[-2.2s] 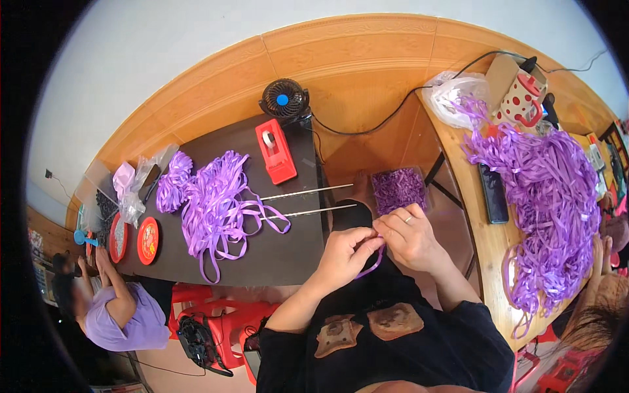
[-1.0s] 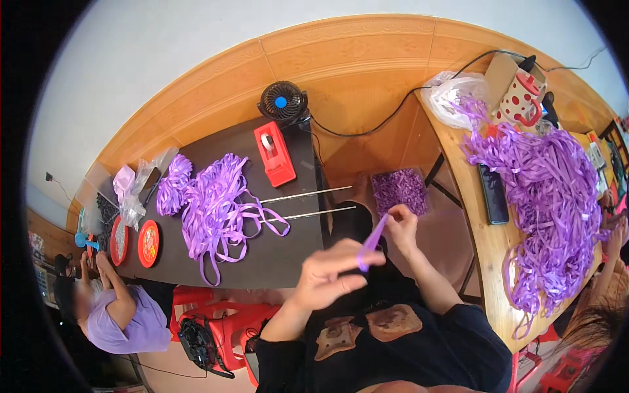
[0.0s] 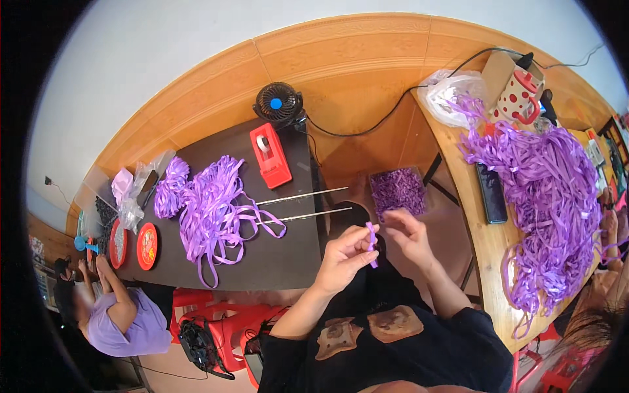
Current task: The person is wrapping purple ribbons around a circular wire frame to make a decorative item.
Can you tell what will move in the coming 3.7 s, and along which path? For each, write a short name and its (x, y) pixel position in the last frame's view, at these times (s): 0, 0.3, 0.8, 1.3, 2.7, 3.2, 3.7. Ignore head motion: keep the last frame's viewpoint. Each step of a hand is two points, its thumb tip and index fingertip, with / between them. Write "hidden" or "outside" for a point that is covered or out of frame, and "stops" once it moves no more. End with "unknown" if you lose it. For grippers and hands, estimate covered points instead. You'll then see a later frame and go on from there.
purple satin ribbon: (372, 243) (369, 252) (368, 225) (342, 197) (348, 243) stops
left hand: (376, 254)/(377, 227) (370, 255)/(377, 244) (369, 241)/(374, 234) (350, 217)/(353, 209) (356, 284)/(360, 278) (353, 270)/(349, 265) (348, 261)/(351, 258)
right hand: (389, 235)/(386, 219) (379, 247)/(367, 231) (370, 205)/(366, 196) (336, 184)/(333, 174) (357, 299)/(355, 302) (357, 310)/(356, 307) (357, 310)/(354, 307)

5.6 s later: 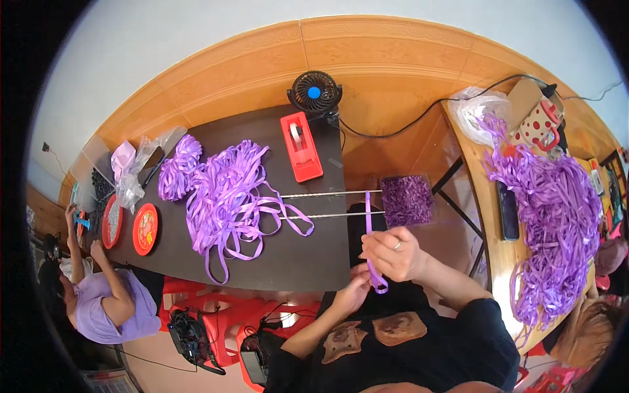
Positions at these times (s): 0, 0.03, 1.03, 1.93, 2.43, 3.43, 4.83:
purple satin ribbon: (370, 236) (369, 235) (366, 193) (369, 226) (368, 227) (368, 229) (367, 190)
left hand: (365, 274)/(372, 269) (367, 273)/(375, 268) (368, 199)/(364, 188) (372, 255)/(379, 255) (375, 266)/(378, 268) (376, 271)/(376, 278) (368, 207)/(359, 195)
right hand: (372, 257)/(371, 250) (372, 255)/(371, 248) (360, 187)/(359, 193) (374, 239)/(372, 240) (368, 245)/(370, 251) (377, 246)/(377, 243) (361, 177)/(366, 180)

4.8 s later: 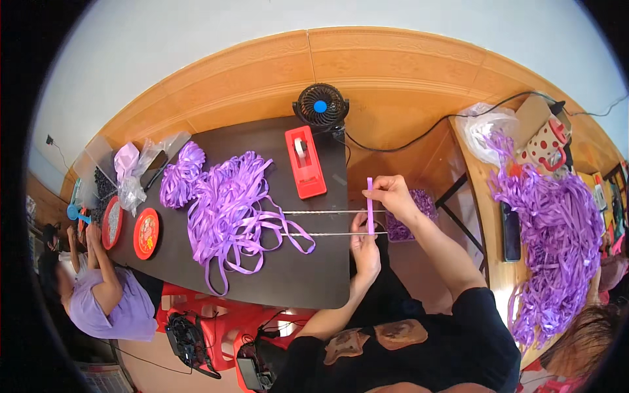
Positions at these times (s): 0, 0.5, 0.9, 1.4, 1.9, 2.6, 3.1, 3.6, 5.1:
purple satin ribbon: (371, 207) (369, 221) (368, 217) (370, 222) (370, 223) (372, 229) (373, 221) (374, 213) (370, 227)
left hand: (371, 224)/(362, 212) (371, 221)/(373, 218) (371, 228)/(374, 226) (356, 229)/(370, 231) (352, 224)/(373, 232) (353, 226)/(375, 231) (362, 226)/(377, 228) (366, 232)/(374, 229) (352, 230)/(376, 230)
right hand: (366, 194)/(371, 197) (371, 224)/(365, 220) (372, 241)/(367, 235) (370, 241)/(367, 244) (369, 240)/(365, 243) (356, 190)/(353, 188) (309, 165)/(310, 170) (315, 186)/(316, 189) (374, 223)/(378, 225)

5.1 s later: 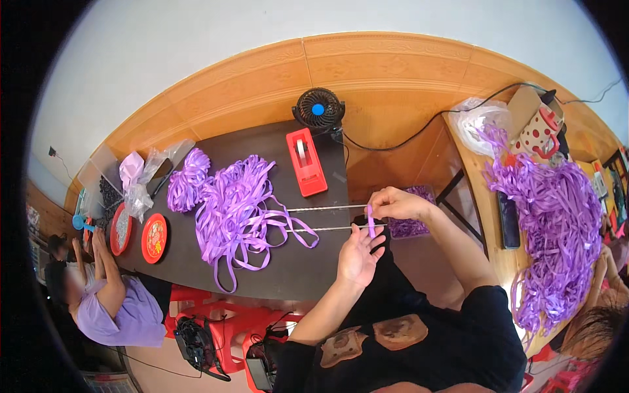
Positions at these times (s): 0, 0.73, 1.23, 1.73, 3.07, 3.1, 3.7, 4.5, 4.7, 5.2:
right hand: (374, 218)/(379, 220) (371, 219)/(380, 218) (375, 219)/(378, 219) (377, 219)/(376, 221) (366, 212)/(365, 193) (367, 212)/(366, 194) (380, 216)/(374, 198) (380, 215)/(374, 193) (379, 213)/(372, 192) (386, 190)/(358, 194)

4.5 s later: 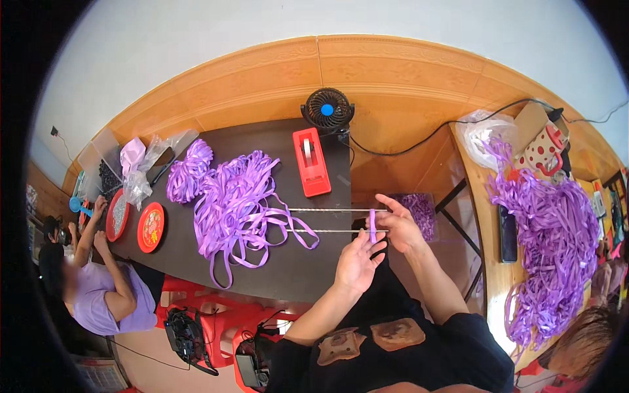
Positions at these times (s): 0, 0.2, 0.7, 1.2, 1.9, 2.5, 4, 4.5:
purple satin ribbon: (372, 226) (372, 225) (372, 226) (370, 226) (370, 226) hidden (374, 231) (433, 207)
left hand: (359, 231)/(377, 232) (359, 230)/(376, 231) (360, 230)/(373, 227) (357, 230)/(375, 230) (358, 230)/(374, 232) (360, 231)/(374, 229) (385, 264)/(397, 259) (351, 307)/(388, 313)
right hand: (381, 220)/(377, 198) (380, 218)/(375, 197) (389, 196)/(361, 197) (368, 216)/(367, 197) (371, 221)/(380, 224) (368, 220)/(371, 220) (377, 211)/(365, 201) (447, 188)/(447, 182)

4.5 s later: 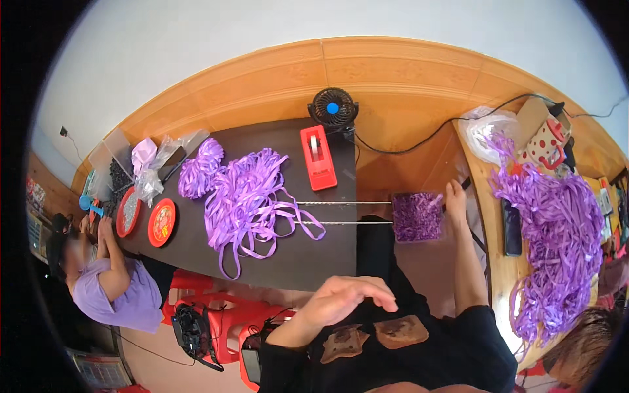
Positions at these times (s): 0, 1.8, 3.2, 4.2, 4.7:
purple satin ribbon: (312, 222) (389, 254) (407, 278) (370, 239) (370, 239)
left hand: (347, 290)/(384, 298) (366, 261)/(371, 260) (402, 342)/(409, 335) (367, 233)/(339, 191) (366, 230)/(335, 194)
right hand: (445, 184)/(445, 179) (424, 247)/(419, 244) (402, 230)/(400, 229) (396, 274)/(395, 270) (397, 274)/(397, 271)

